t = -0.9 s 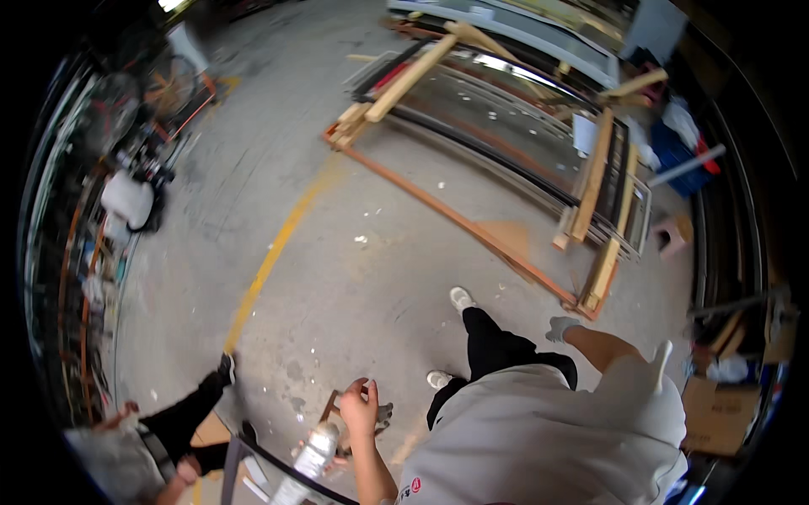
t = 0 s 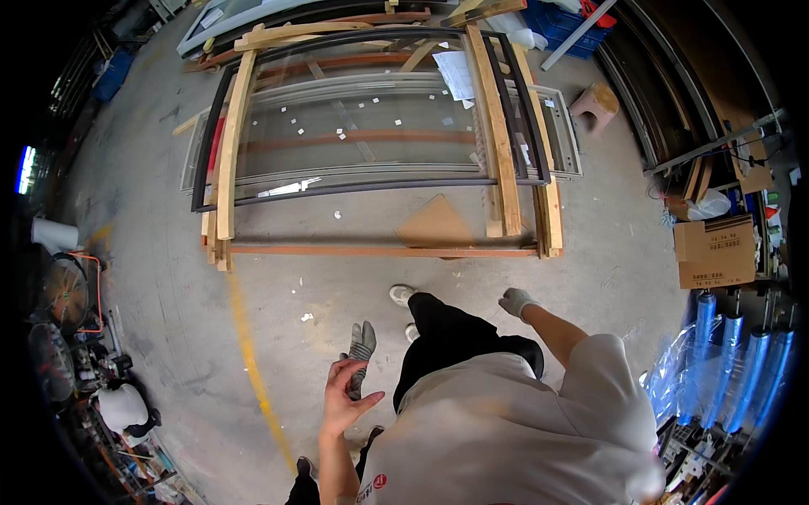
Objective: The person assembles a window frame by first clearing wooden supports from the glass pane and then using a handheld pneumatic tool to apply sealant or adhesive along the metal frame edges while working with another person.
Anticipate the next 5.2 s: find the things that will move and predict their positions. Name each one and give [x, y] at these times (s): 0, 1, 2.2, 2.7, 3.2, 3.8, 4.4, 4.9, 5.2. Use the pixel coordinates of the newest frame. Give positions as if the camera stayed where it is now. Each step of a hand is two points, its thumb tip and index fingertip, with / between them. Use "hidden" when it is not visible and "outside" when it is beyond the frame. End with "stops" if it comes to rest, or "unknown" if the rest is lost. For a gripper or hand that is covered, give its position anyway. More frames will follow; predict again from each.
loose grey work glove: [360, 351] hidden hidden [558, 439] [648, 466] [550, 450] [524, 405] [494, 479] [544, 398]
left hand: [382, 398]/[368, 370] [503, 374]/[501, 380] [538, 386]/[536, 385] [536, 442]/[532, 440] [696, 429]/[703, 430] [542, 460]/[506, 474] [540, 411]/[513, 408] [494, 470]/[495, 474] [544, 400]/[538, 408]
right hand: [499, 301]/[506, 299] [509, 230]/[501, 210] [470, 178]/[478, 176] [461, 201]/[465, 193] [445, 259]/[435, 250] [467, 247]/[465, 239] [551, 271]/[550, 260] [594, 276]/[593, 266] [600, 267]/[594, 261]

